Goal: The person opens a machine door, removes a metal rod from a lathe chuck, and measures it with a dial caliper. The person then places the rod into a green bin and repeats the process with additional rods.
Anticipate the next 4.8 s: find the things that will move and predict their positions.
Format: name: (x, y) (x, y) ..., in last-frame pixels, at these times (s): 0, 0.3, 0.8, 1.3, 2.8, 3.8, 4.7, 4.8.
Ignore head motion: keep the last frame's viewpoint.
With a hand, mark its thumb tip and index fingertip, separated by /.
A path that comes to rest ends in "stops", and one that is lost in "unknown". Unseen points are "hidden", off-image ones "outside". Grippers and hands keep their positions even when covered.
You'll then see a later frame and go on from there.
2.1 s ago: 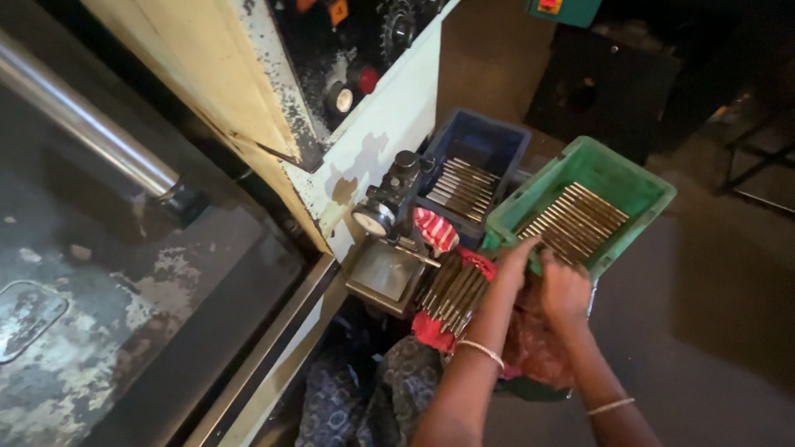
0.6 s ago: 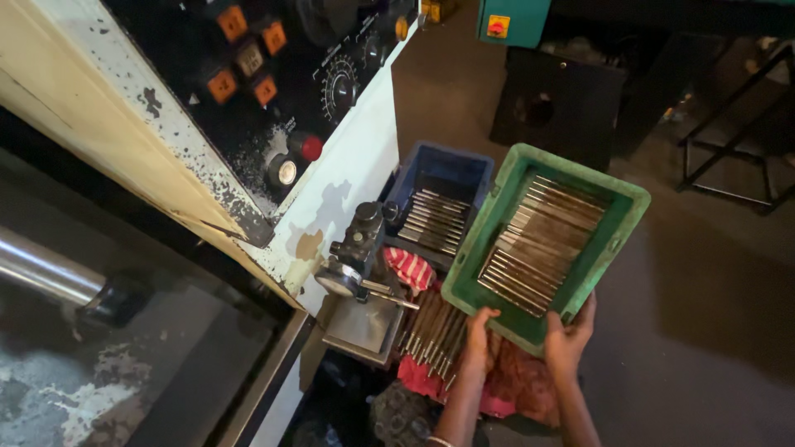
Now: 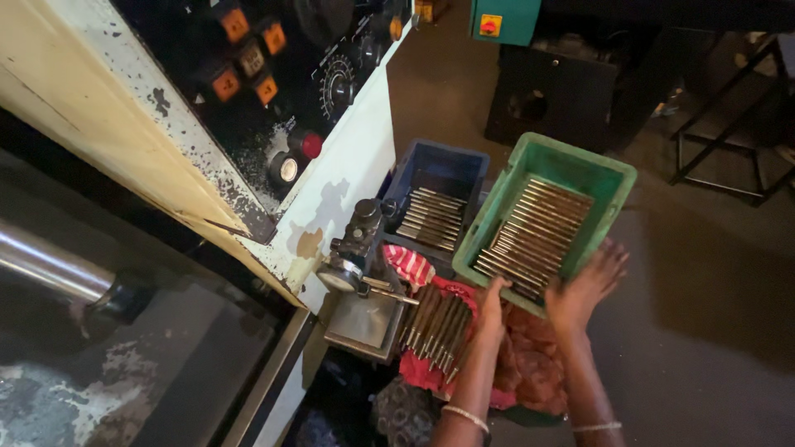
left hand: (506, 278)/(503, 276) (507, 278)/(506, 276) (507, 275)/(502, 272) (507, 277)/(505, 276) (514, 255)/(513, 256) (490, 274)/(488, 271) (379, 381)/(391, 367) (382, 380)/(395, 367)
right hand: (560, 272)/(595, 240) (498, 247)/(518, 225) (502, 247)/(511, 217) (495, 248)/(512, 220) (478, 254)/(466, 251) (498, 254)/(495, 253) (499, 253)/(504, 239) (505, 232)/(509, 225)

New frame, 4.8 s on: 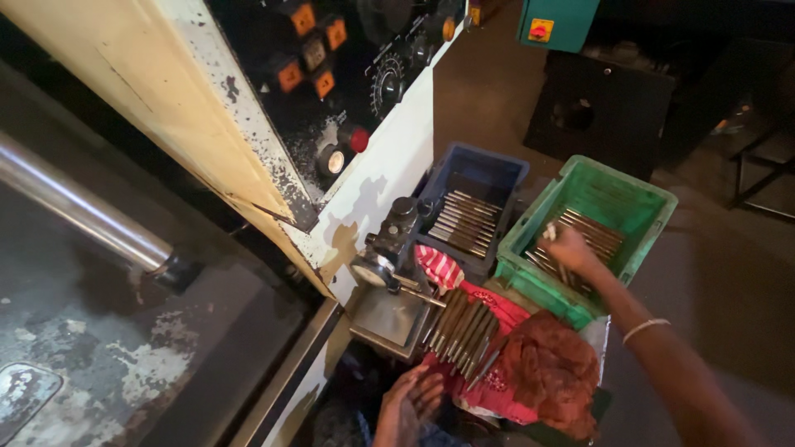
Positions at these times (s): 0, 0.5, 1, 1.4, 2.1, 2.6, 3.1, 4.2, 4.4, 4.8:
bundle of metal rods: (559, 251) (575, 254) (475, 347) (445, 428) (463, 407) (462, 353) (458, 345) (451, 337) stops
gray sliding machine door with handle: (130, 304) (130, 304) (130, 304) (130, 304) (130, 304) (130, 304) (130, 304) (88, 313) (87, 315) (98, 307)
left hand: (410, 376)/(423, 366) (474, 310)/(488, 297) (440, 356)/(465, 342) (426, 379)/(451, 370) (424, 416)/(446, 400) (439, 408)/(458, 403) (436, 425)/(450, 410) (126, 181)/(118, 169) (121, 184)/(115, 173) (135, 184)/(131, 185)
right hand: (541, 241)/(545, 235) (588, 206)/(580, 209) (466, 328)/(481, 316) (407, 426)/(428, 402) (438, 402)/(459, 379) (452, 376)/(444, 351) (452, 354)/(426, 336) (462, 337)/(483, 314) (473, 339)/(478, 322) (467, 328)/(479, 321)

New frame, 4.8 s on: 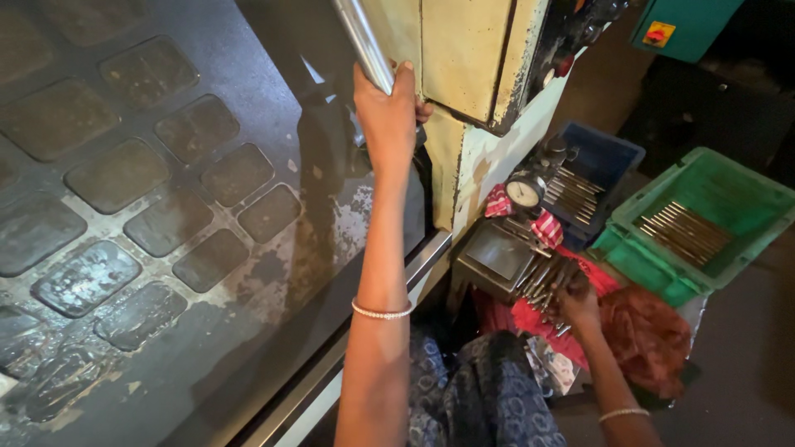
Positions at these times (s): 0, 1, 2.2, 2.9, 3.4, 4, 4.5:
gray sliding machine door with handle: (230, 205) outside outside outside outside outside outside
metal rod: (563, 296) (466, 308) (198, 255) (188, 235) (203, 253) (158, 224) (158, 230)
metal rod: hidden hidden (158, 226) (168, 216) (165, 220) (203, 205) (199, 208)
left hand: (405, 65)/(393, 68) (70, 281)/(58, 287) (17, 379)/(17, 379) (8, 387)/(8, 389) (1, 397)/(0, 397) (11, 411)/(13, 405) (6, 431)/outside
right hand: (555, 286)/(567, 283) (452, 304)/(443, 299) (180, 208)/(178, 219) (184, 185)/(178, 201) (176, 201)/(191, 206) (182, 212)/(184, 212) (180, 218)/(180, 214)

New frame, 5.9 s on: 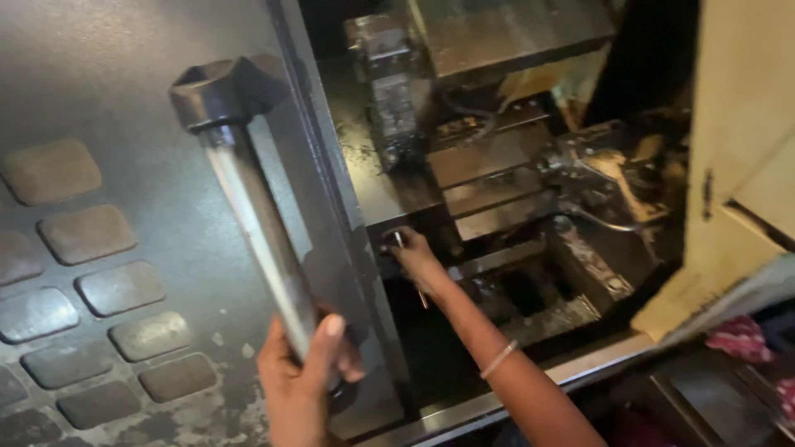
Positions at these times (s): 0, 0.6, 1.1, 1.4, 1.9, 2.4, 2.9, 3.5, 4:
gray sliding machine door with handle: (174, 273) (314, 275) (393, 250) (399, 246) (406, 250) (408, 240) (412, 248) stops
metal rod: (411, 269) (742, 316) outside outside outside outside (684, 395) (696, 417) (714, 394)
left hand: (335, 318)/(331, 317) (546, 246)/(525, 246) (669, 184)/(636, 188) (670, 178)/(641, 184) (682, 176)/(651, 178) (690, 170)/(651, 159) (686, 165)/(645, 156) (686, 165)/(643, 153) (679, 168)/(641, 158)
right hand: (386, 248)/(390, 235) (694, 291)/(701, 295) outside outside outside outside (666, 400)/(665, 383) (665, 422)/(672, 413) (686, 405)/(691, 398)

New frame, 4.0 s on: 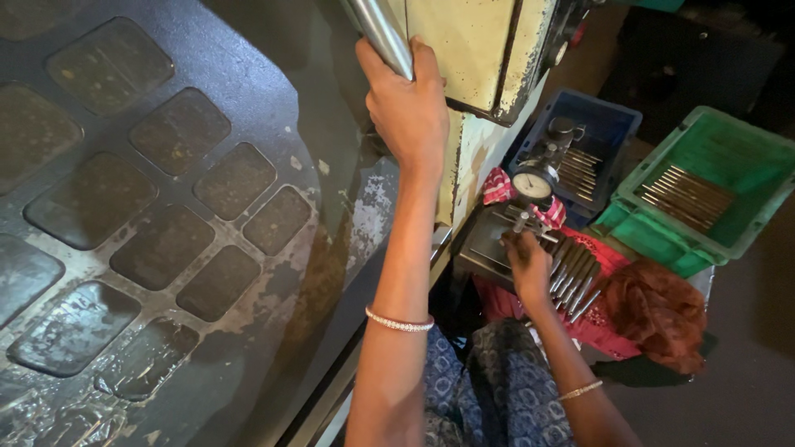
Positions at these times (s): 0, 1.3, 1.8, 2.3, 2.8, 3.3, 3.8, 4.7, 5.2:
left hand: (416, 39)/(391, 43) (416, 43)/(383, 37) (415, 42)/(380, 35) (414, 43)/(377, 35) (414, 42)/(379, 36) (416, 41)/(379, 35) (414, 42)/(382, 38) (415, 43)/(379, 37) (427, 48)/(390, 44)
right hand: (509, 244)/(509, 237) (504, 231)/(508, 227) (503, 229)/(505, 226) (502, 229)/(507, 228) (506, 233)/(510, 231) (502, 229)/(509, 231) (502, 228)/(508, 227) (507, 233)/(511, 228) (529, 228)/(534, 213)

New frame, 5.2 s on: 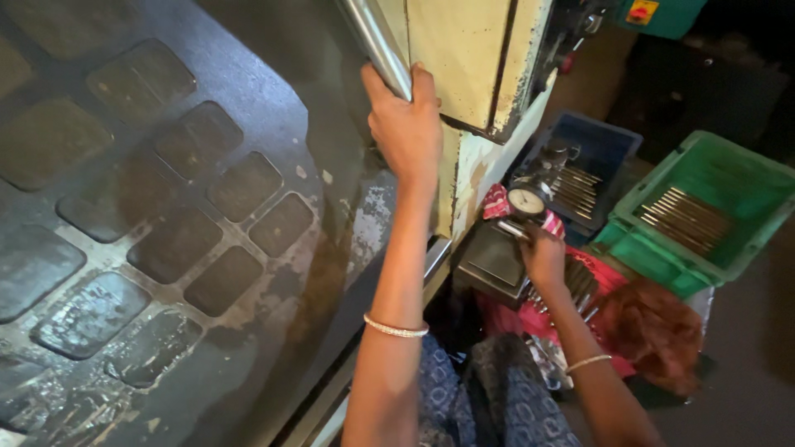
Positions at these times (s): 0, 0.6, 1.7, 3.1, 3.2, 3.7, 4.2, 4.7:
gray sliding machine door with handle: (229, 215) (205, 261) stops
metal rod: (517, 232) (511, 279) (493, 288) (493, 330) (497, 334) (531, 310) (496, 306) (521, 291)
flat metal snap gauge: hidden hidden (476, 307) (475, 330) (478, 332) (446, 306) (458, 297) (494, 346)
flat metal snap gauge: hidden hidden (472, 345) (465, 361) (464, 362) (444, 340) (454, 344) (450, 342)
left hand: (419, 65)/(386, 61) (451, 241)/(439, 224) (458, 297)/(472, 311) (466, 311)/(481, 316) (466, 312)/(482, 319) (425, 297)/(444, 308) (419, 305)/(444, 295) (438, 306)/(456, 317)
right hand: (522, 238)/(527, 223) (509, 289)/(508, 260) (497, 303)/(494, 288) (482, 351)/(477, 340) (484, 355)/(480, 345) (511, 317)/(508, 314) (477, 337)/(477, 311) (502, 330)/(501, 299)

